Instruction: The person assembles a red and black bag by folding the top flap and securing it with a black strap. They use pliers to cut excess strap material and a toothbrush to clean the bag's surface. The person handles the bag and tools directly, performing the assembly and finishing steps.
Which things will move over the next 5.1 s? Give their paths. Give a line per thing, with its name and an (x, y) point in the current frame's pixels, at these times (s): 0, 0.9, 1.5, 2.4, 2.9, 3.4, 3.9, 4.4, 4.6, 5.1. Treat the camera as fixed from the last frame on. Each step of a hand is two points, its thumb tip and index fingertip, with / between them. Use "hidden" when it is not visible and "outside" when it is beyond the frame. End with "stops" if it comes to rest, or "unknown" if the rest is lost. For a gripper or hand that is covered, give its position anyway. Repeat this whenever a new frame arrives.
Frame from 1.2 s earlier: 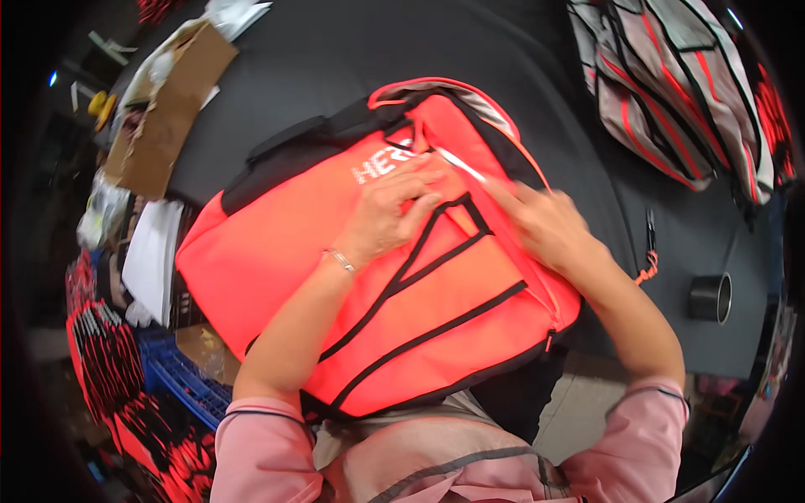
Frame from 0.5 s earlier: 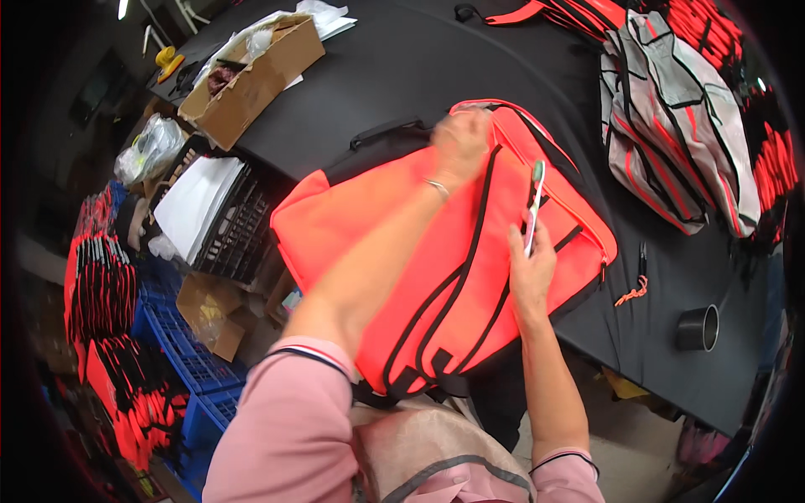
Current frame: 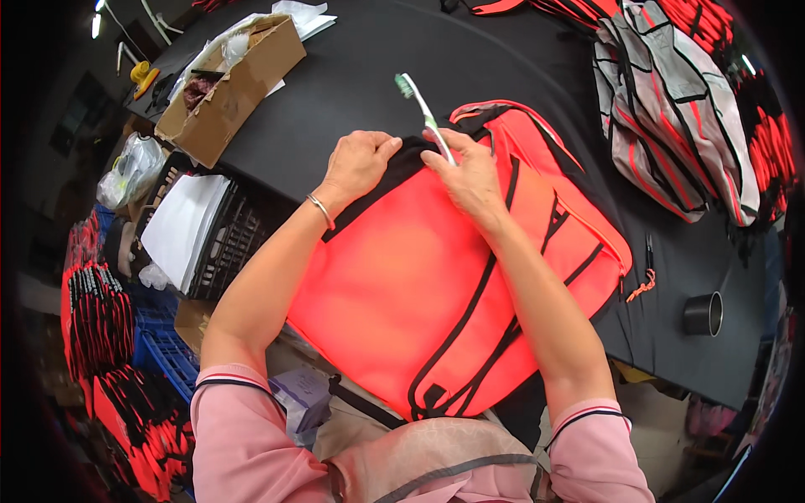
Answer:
red and black backpack: (447, 264) (427, 264) (440, 255) (429, 292) (125, 95) (392, 191) (439, 231) (363, 46) (335, 44) (353, 95)
white and green toothbrush: (428, 119) (403, 118) (421, 106) (616, 254) (603, 239) (593, 227) (585, 219) (682, 211) (657, 207) (616, 200)
left hand: (392, 143)/(389, 151) (354, 208)/(356, 204) (322, 209)/(318, 206) (308, 256)/(294, 233) (59, 176)/(74, 160) (232, 124)/(220, 115) (424, 353)/(470, 332) (255, 57)/(259, 18) (193, 66)/(196, 60) (269, 144)/(273, 144)
right hand: (424, 152)/(430, 137) (391, 159)/(403, 162) (409, 149)/(422, 126) (554, 272)/(560, 267) unknown

